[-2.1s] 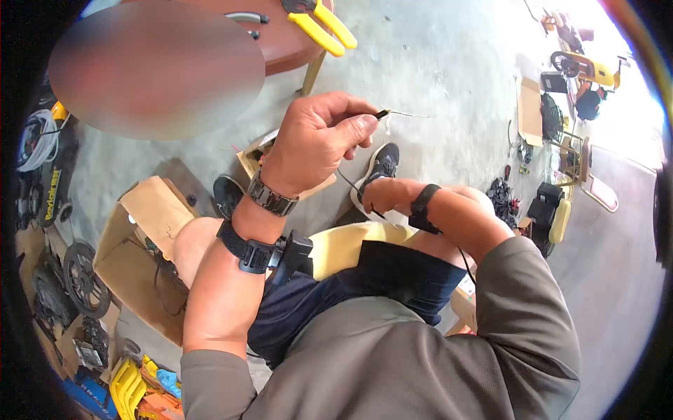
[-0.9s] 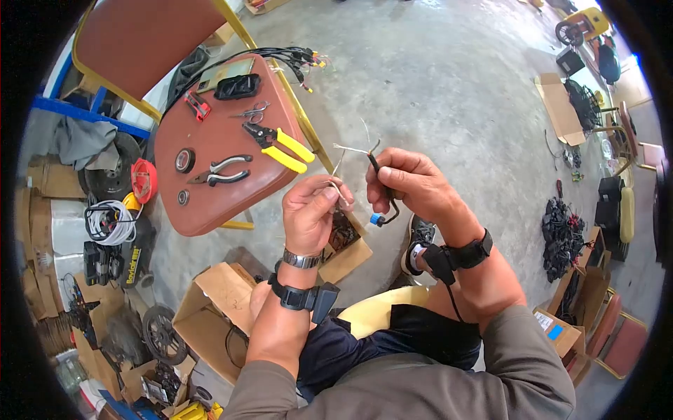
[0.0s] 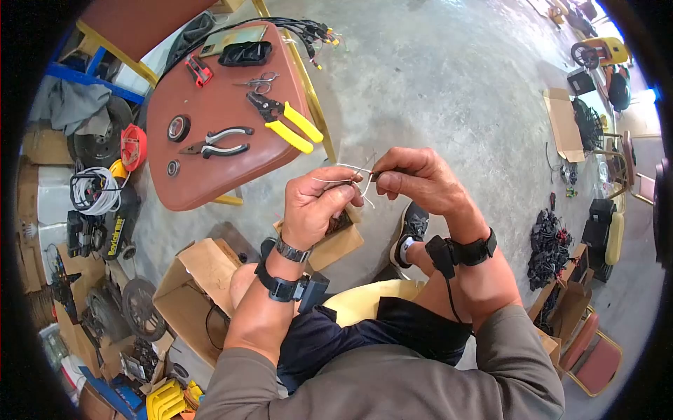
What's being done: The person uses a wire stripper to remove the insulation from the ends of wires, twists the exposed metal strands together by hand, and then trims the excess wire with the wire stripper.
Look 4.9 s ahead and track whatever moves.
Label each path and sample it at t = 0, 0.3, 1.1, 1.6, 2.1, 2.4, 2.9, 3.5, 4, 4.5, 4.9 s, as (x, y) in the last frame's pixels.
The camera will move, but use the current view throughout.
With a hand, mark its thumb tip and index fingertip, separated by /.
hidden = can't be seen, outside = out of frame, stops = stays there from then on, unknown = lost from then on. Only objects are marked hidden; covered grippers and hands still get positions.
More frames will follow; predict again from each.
short black cable with blue connector: (379, 175) (374, 179) (370, 191) (369, 193) (369, 193) (368, 196) (370, 193) (362, 192) (370, 206) (368, 201) (373, 212)
black cable with stripped wire ends: (349, 185) (344, 188) (338, 193) (335, 194) (337, 196) (337, 204) (346, 206) (351, 196) (347, 208) (347, 210) (347, 220)
left hand: (345, 190)/(355, 177) (339, 187)/(351, 183) (341, 190)/(346, 196) (341, 193)/(345, 198) (345, 194)/(349, 198) (358, 200)/(356, 203) (362, 202)/(360, 203) (355, 192)/(357, 199) (362, 208)/(361, 210) (362, 209)/(361, 213) (362, 218)/(359, 223)
right hand: (380, 181)/(374, 180) (376, 187)/(370, 183) (371, 197)/(367, 196) (370, 200)/(366, 197) (373, 196)/(367, 197) (371, 196)/(368, 202) (373, 202)/(369, 197) (373, 195)/(363, 188) (380, 195)/(368, 198) (373, 205)/(367, 203) (369, 224)/(367, 218)

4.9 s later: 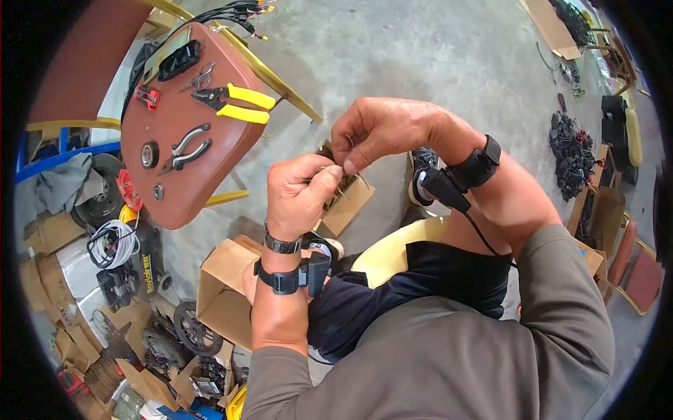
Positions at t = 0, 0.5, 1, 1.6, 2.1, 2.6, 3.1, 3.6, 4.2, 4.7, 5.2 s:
short black cable with blue connector: (349, 157) (344, 168) (339, 166) (328, 143) (324, 141) (336, 142) (340, 146) (345, 163) (350, 157) (339, 151) (333, 147)
black cable with stripped wire ends: (322, 176) (330, 186) (328, 180) (317, 167) (318, 159) (316, 157) (322, 159) (324, 167) (333, 172) (321, 162) (313, 157)
left hand: (336, 168)/(337, 176) (328, 174)/(334, 181) (330, 168)/(333, 180) (329, 160)/(329, 161) (318, 153)/(327, 157) (314, 150)/(321, 153) (326, 154)/(330, 158) (335, 162)/(336, 162) (333, 158)/(337, 172) (322, 150)/(324, 158) (327, 154)/(318, 154)
right hand: (349, 172)/(346, 167) (347, 178)/(346, 172) (341, 173)/(340, 164) (340, 151)/(320, 141) (332, 140)/(311, 125) (331, 114)/(311, 105) (330, 128)/(336, 144) (341, 160)/(346, 162) (345, 171)/(352, 164) (343, 155)/(334, 152) (335, 152)/(330, 148)

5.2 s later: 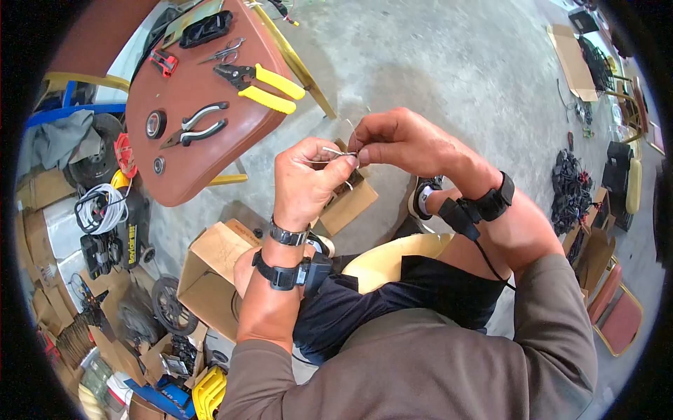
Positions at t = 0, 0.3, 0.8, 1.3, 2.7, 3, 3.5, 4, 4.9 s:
short black cable with blue connector: (360, 153) (363, 151) (367, 145) (375, 146) (375, 144) (376, 144) (377, 141) (376, 149) (384, 128)
black cable with stripped wire ends: (336, 160) (329, 160) (339, 154) (335, 155) (330, 150) (330, 144) (321, 152) (321, 147) (335, 145)
left hand: (353, 159)/(343, 157) (353, 158)/(343, 153) (338, 149)/(345, 146) (332, 146)/(332, 128) (343, 159)/(324, 128) (335, 144)/(314, 114) (338, 143)/(323, 114) (341, 137)/(334, 123) (341, 146)/(345, 142)
right hand: (361, 158)/(355, 153) (361, 152)/(355, 151) (364, 153)/(359, 150) (364, 157)/(361, 149) (360, 145)/(362, 142) (361, 142)/(362, 139) (359, 138)/(358, 137) (360, 142)/(358, 141) (372, 137)/(369, 129)

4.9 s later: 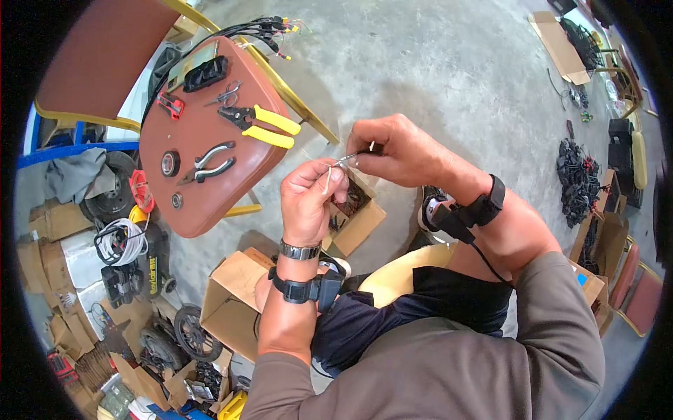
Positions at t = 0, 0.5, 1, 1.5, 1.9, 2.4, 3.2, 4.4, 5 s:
short black cable with blue connector: (371, 152) (390, 174) (372, 175) (367, 178) (363, 171) (368, 167) (364, 178) (388, 173) (376, 174)
black cable with stripped wire ends: (330, 173) (333, 182) (332, 187) (335, 187) (326, 179) (327, 180) stops
left hand: (335, 173)/(339, 169) (346, 184)/(348, 172) (352, 190)/(345, 172) (351, 187)/(342, 176) (332, 175)/(327, 169) (338, 176)/(326, 164) (345, 183)/(342, 170) (351, 182)/(345, 164) (348, 180)/(341, 168)
right hand: (361, 162)/(358, 155) (367, 175)/(368, 172) (368, 183)/(369, 184) (365, 187)/(364, 186) (360, 176)/(361, 175) (357, 183)/(355, 180) (364, 187)/(363, 189) (364, 172)/(368, 175) (364, 176)/(366, 179)

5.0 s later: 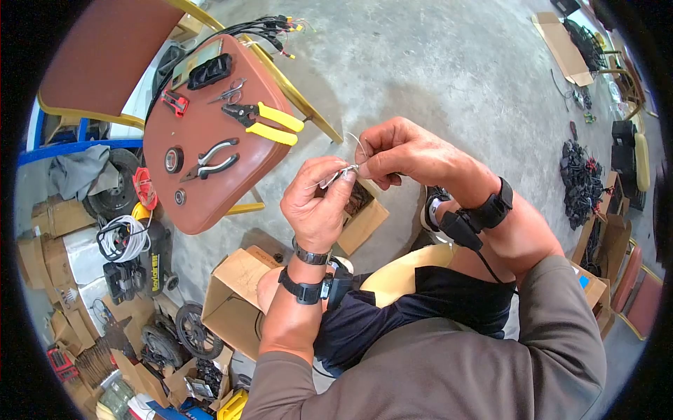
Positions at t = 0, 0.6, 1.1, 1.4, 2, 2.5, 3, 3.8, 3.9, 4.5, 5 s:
short black cable with blue connector: (379, 170) (382, 175) (364, 166) (357, 168) (361, 166) (397, 122) (350, 166) (369, 171) (369, 172) (363, 171) (370, 162)
black cable with stripped wire ends: (332, 180) (331, 185) (321, 186) (317, 183) (315, 179) (312, 177) (312, 172) (322, 170) (321, 170) (315, 175) (326, 197)
left hand: (350, 177)/(343, 165) (348, 179)/(345, 171) (336, 177)/(332, 173) (330, 176)/(326, 175) (328, 170)/(325, 174) (317, 167)/(311, 151) (315, 162)/(312, 145) (338, 172)/(330, 153) (338, 170)/(333, 154) (338, 172)/(330, 161) (307, 182)/(330, 183)
right hand: (366, 173)/(368, 176) (366, 177)/(368, 180) (354, 181)/(355, 180) (348, 171)/(350, 166) (353, 177)/(353, 173) (349, 176)/(358, 170) (347, 172)/(342, 166) (349, 163)/(347, 164) (350, 163)/(347, 164) (348, 171)/(346, 169) (358, 177)/(354, 170)

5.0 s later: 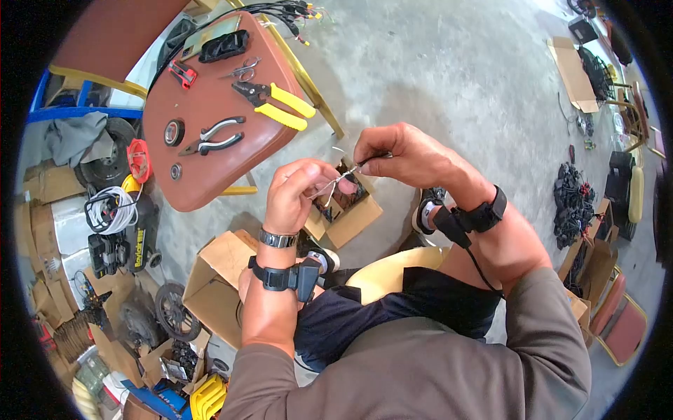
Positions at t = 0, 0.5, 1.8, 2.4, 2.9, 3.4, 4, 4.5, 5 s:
yellow-handled wire stripper: (271, 102) (271, 102) (271, 102) (271, 102) (271, 102) (271, 102) (266, 99) (360, 110) (356, 181)
short black cable with blue connector: (379, 156) (370, 163) (363, 166) (368, 161) (370, 161) (366, 164) (332, 176) (317, 171) (314, 189)
black cable with stripped wire ends: (331, 186) (351, 180) (350, 181) (346, 180) (346, 181) (349, 200) (326, 192) (313, 185) (306, 189)
left hand: (314, 168)/(336, 172) (347, 184)/(356, 180) (344, 178)/(349, 185) (352, 181)/(351, 182) (353, 182)/(352, 182) (352, 180)/(355, 187) (334, 187)/(337, 189) (312, 187)/(317, 179) (304, 176)/(310, 174)
right hand: (366, 170)/(362, 163) (371, 174)/(363, 170) (362, 170)/(361, 165) (363, 174)/(362, 168) (366, 175)/(359, 168) (363, 176)/(357, 170) (280, 127)/(266, 98) (369, 164)/(339, 118) (365, 202)/(360, 186)

